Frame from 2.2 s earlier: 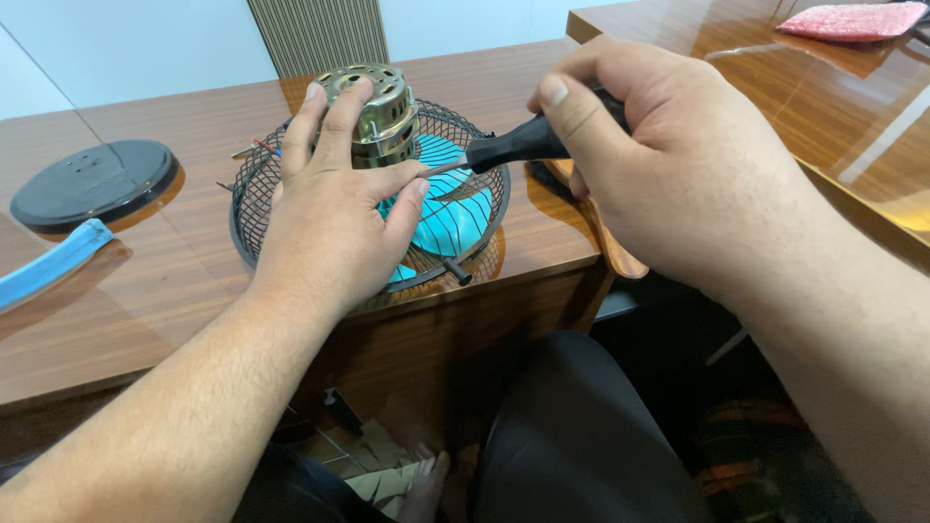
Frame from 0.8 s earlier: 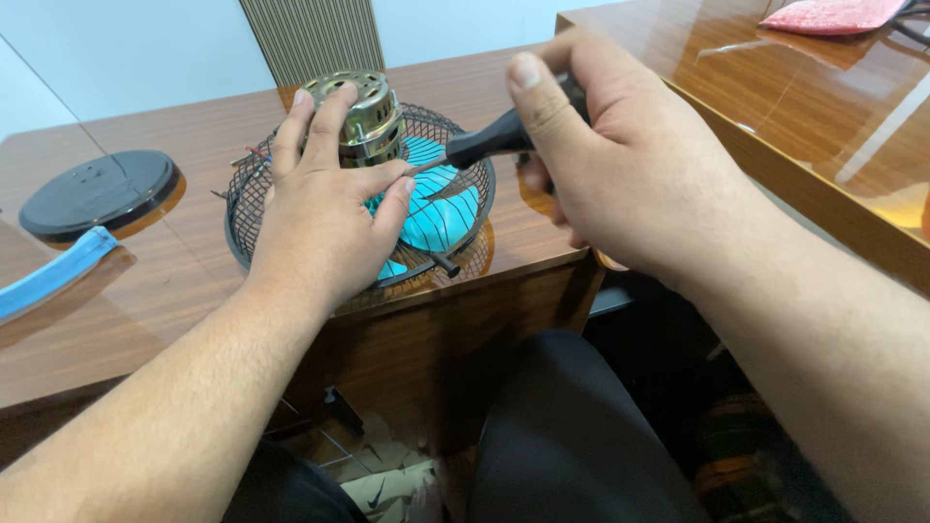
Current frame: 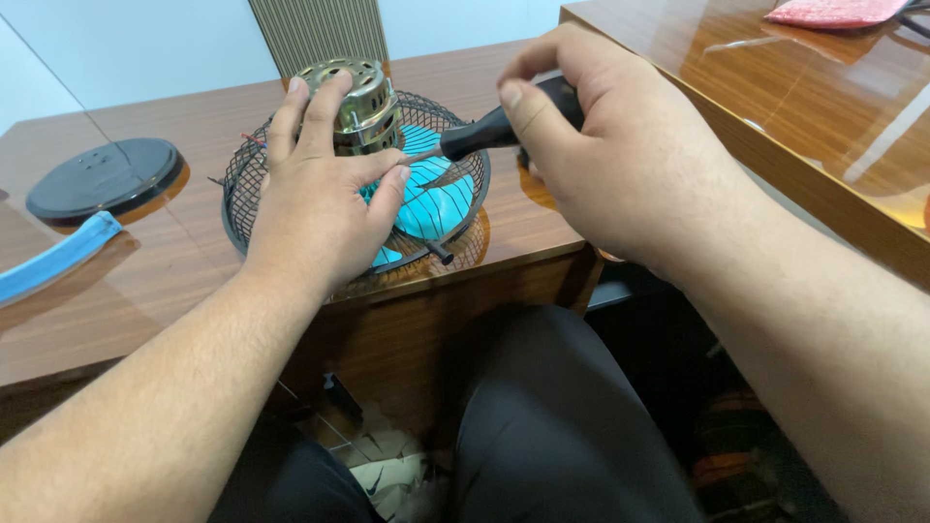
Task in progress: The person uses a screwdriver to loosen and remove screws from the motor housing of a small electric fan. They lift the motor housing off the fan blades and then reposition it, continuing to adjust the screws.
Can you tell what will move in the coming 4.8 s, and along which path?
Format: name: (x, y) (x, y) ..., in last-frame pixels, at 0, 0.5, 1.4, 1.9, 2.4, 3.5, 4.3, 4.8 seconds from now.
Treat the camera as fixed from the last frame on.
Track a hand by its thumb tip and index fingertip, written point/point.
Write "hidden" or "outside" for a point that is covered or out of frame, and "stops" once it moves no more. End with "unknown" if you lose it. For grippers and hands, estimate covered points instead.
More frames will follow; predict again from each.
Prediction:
right hand: (509, 102)/(514, 90) (544, 68)/(527, 97) (531, 93)/(535, 90) (538, 112)/(542, 101) (542, 146)/(546, 108) (544, 103)/(539, 108) (522, 122)/(530, 85) (517, 81)/(509, 107)

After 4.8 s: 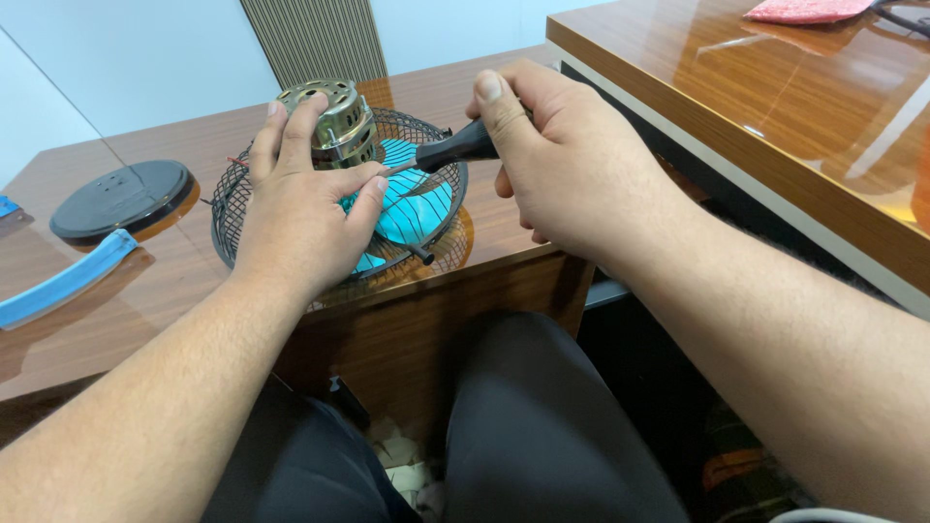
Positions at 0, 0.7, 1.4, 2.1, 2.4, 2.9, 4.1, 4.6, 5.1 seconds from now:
right hand: (480, 98)/(478, 121) (471, 106)/(469, 109) (493, 140)/(472, 87) (478, 137)/(478, 97) (485, 93)/(478, 116) (493, 103)/(486, 110) (497, 132)/(493, 95) (497, 129)/(490, 85) (502, 135)/(491, 84)

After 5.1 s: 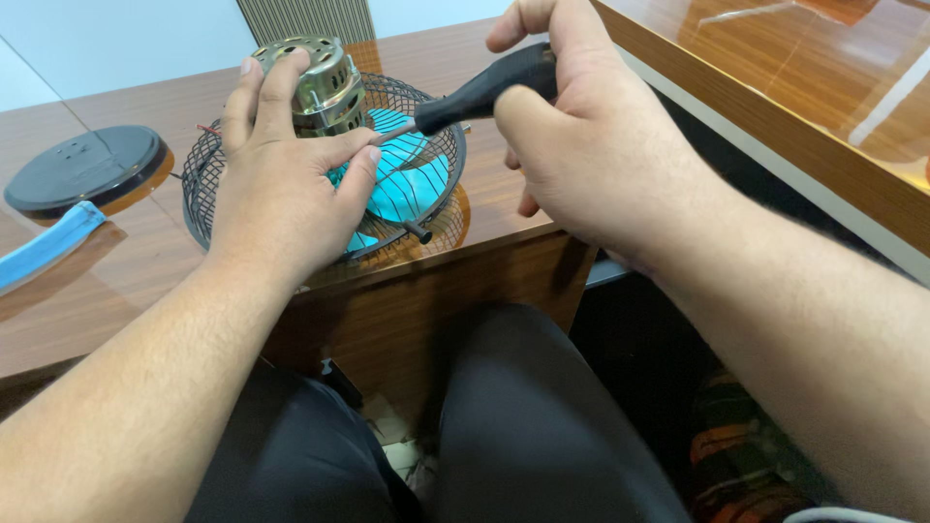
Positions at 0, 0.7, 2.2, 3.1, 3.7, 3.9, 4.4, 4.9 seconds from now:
right hand: (507, 97)/(495, 39) (488, 107)/(492, 52) (500, 60)/(487, 64) (503, 63)/(500, 60) (494, 80)/(504, 47) (499, 72)/(499, 68) (494, 71)/(488, 77) (491, 71)/(493, 73)

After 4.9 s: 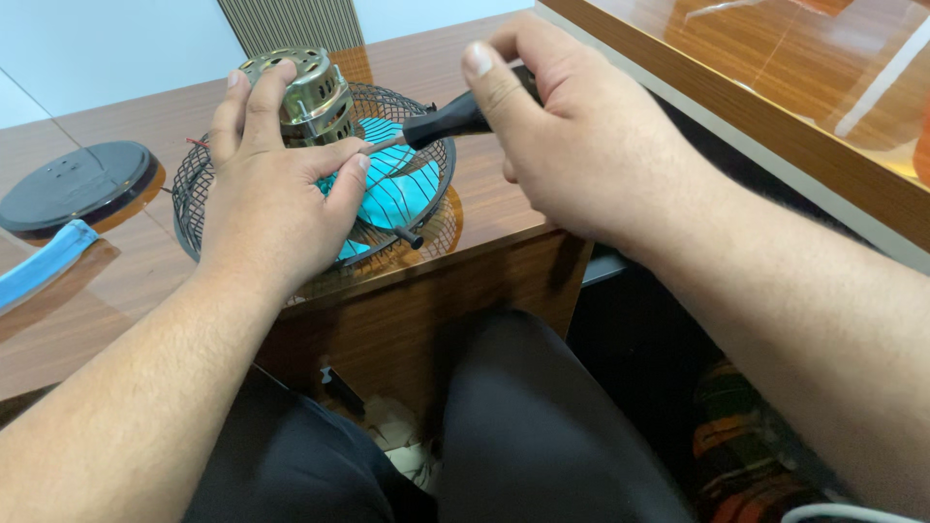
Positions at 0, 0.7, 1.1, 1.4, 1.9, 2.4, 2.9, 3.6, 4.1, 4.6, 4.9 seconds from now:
black-handled screwdriver: (456, 116) (456, 114) (450, 113) (444, 101) (452, 111) (451, 114) (449, 113) (451, 120) (451, 115) stops
right hand: (473, 76)/(475, 77) (474, 63)/(466, 74) (464, 86)/(471, 70) (478, 106)/(466, 43) (489, 109)/(467, 54) (492, 118)/(476, 48) (485, 122)/(469, 55) (473, 103)/(481, 59) (471, 84)/(481, 74) (462, 83)/(464, 82) (489, 116)/(471, 49)

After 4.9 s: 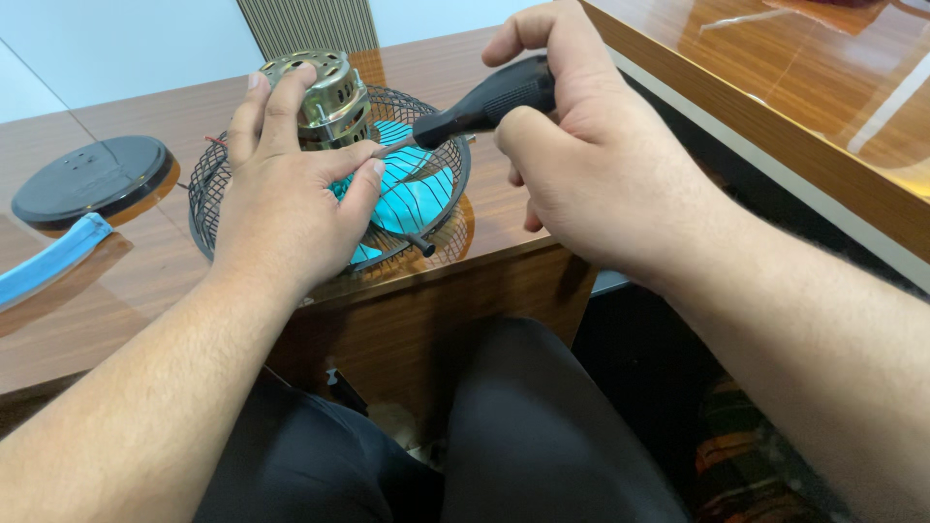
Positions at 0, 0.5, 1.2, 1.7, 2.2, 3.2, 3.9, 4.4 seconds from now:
right hand: (508, 123)/(492, 56) (491, 97)/(476, 63) (506, 86)/(499, 82) (504, 76)/(497, 88) (505, 84)/(493, 86) (514, 84)/(492, 99) (512, 127)/(504, 65) (513, 126)/(498, 63)

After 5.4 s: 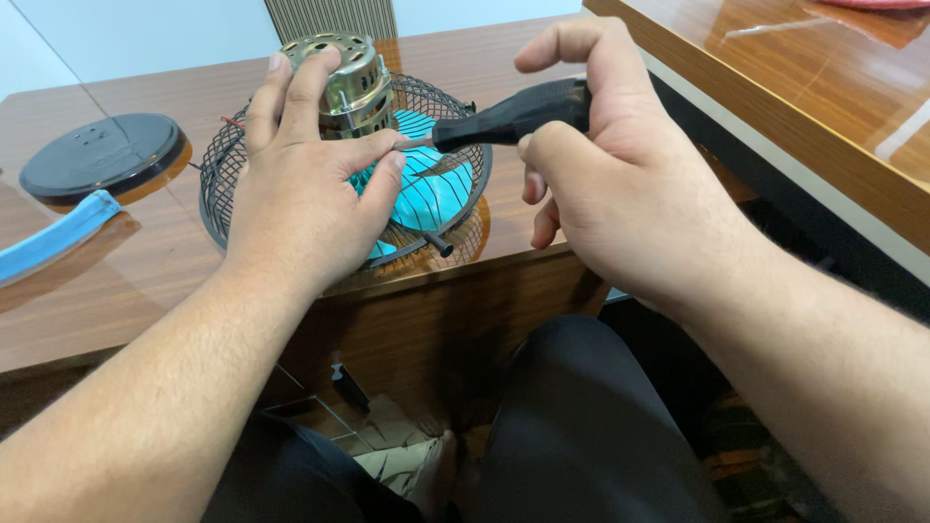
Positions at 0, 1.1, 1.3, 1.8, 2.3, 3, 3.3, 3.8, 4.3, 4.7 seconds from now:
black-handled screwdriver: (493, 125) (487, 131) (491, 141) (487, 137) (483, 135) (487, 141) (484, 134) (486, 141) (490, 150) (482, 136)
right hand: (532, 136)/(525, 63) (512, 145)/(508, 92) (529, 108)/(506, 118) (515, 118)/(512, 107) (505, 143)/(506, 101) (519, 113)/(505, 110) (503, 152)/(501, 100) (514, 155)/(501, 133) (519, 118)/(497, 129) (500, 156)/(495, 100)

